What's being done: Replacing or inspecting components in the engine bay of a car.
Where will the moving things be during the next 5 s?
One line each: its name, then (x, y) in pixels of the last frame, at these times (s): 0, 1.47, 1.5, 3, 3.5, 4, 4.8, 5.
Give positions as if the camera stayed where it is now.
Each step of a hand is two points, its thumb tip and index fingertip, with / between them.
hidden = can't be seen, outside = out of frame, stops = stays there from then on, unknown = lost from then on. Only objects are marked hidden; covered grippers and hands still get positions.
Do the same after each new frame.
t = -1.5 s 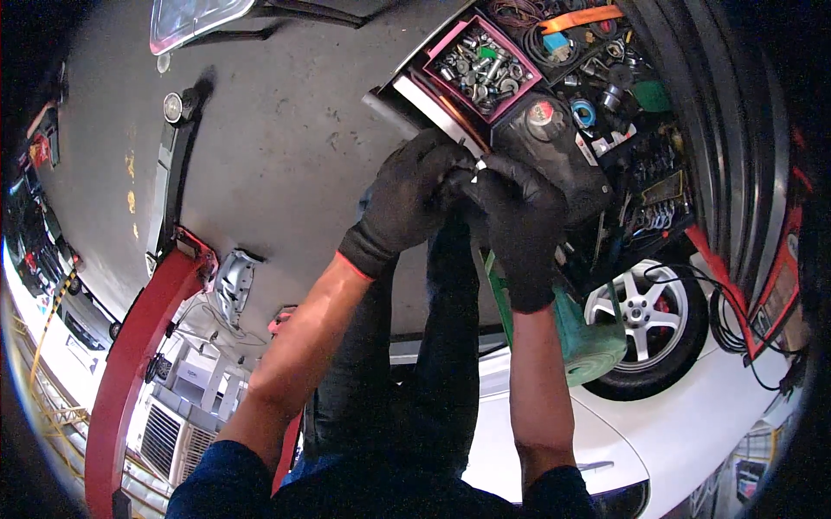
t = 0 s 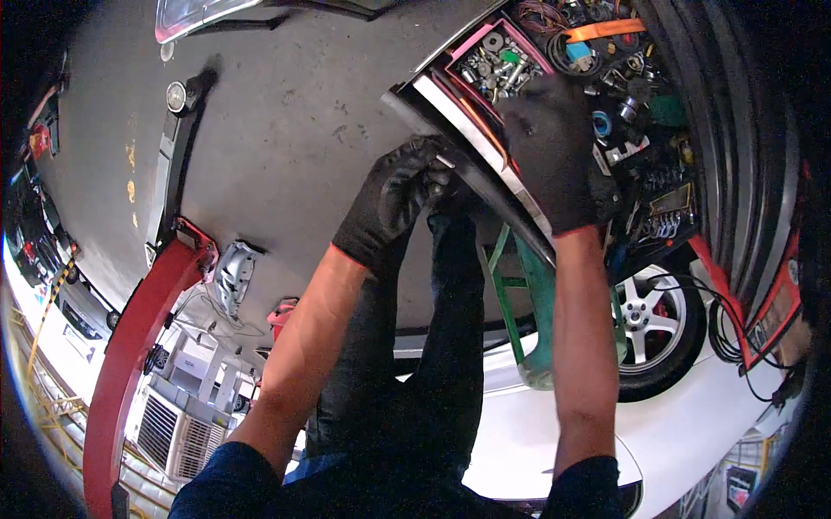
small silver bolt: (444, 162) (484, 196) (489, 203) hidden hidden hidden hidden hidden
left hand: (433, 170)/(444, 146) (469, 188)/(478, 177) (477, 192)/(485, 184) (547, 264)/(568, 247) (532, 230)/(540, 208) (437, 258)/(445, 235) (430, 265)/(425, 244) (431, 264)/(429, 238)
right hand: (517, 115)/(514, 106) (497, 189)/(506, 189) (502, 197)/(510, 199) (569, 266)/(565, 245) (546, 243)/(544, 223) (605, 126)/(624, 109) (629, 89)/(668, 81) (630, 79)/(667, 68)

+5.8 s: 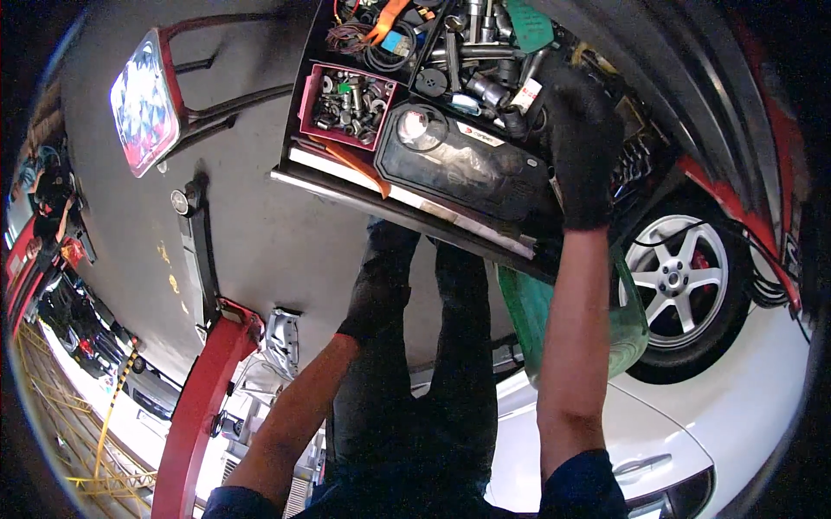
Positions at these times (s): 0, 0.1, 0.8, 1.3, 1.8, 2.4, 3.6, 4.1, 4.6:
left hand: (404, 288)/(395, 263) (406, 289)/(397, 262) (406, 289)/(397, 262) (407, 285)/(402, 264) (407, 284)/(409, 261) (416, 287)/(413, 273) (423, 265)/(422, 246) (409, 309)/(408, 284) (397, 307)/(397, 293)
right hand: (542, 91)/(553, 71) (508, 113)/(514, 97) (447, 112)/(452, 95) (515, 161)/(519, 141) (481, 223)/(488, 210) (531, 49)/(533, 46) (399, 224)/(399, 211) (488, 272)/(489, 260) (424, 229)/(426, 217)

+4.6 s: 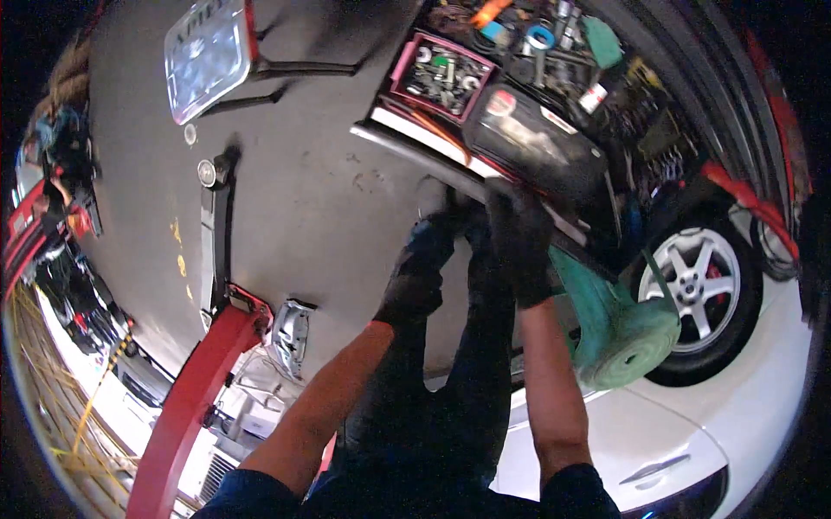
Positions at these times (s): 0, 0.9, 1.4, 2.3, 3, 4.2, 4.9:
right hand: (493, 198)/(494, 187) (453, 101)/(438, 92) (454, 86)/(436, 77) (454, 88)/(434, 81) (454, 75)/(438, 61) (437, 102)/(456, 68) (417, 124)/(436, 82)

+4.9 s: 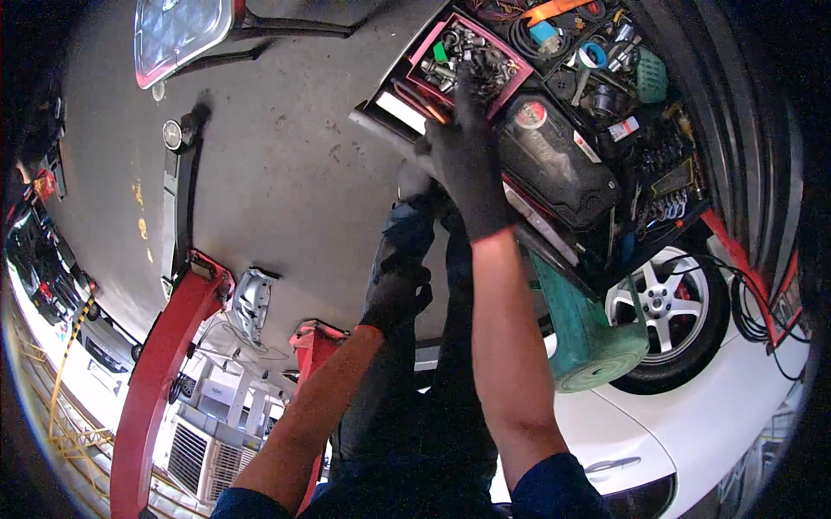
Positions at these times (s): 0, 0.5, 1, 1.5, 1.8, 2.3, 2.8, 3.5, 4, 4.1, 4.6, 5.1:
black tool chest drawer: (582, 127) (582, 127) (582, 127) (582, 127) (582, 127) (582, 127) (582, 127) (582, 127) (582, 127) (582, 127) (594, 116) (650, 73)
right hand: (435, 119)/(466, 75) (525, 103)/(498, 79) (525, 109)/(503, 92) (517, 121)/(485, 100) (523, 127)/(498, 99) (515, 129)/(492, 100) (517, 123)/(480, 98) (505, 115)/(482, 99) (493, 207)/(487, 190) (480, 247)/(469, 233) (560, 234)/(550, 214) (621, 169)/(612, 150)

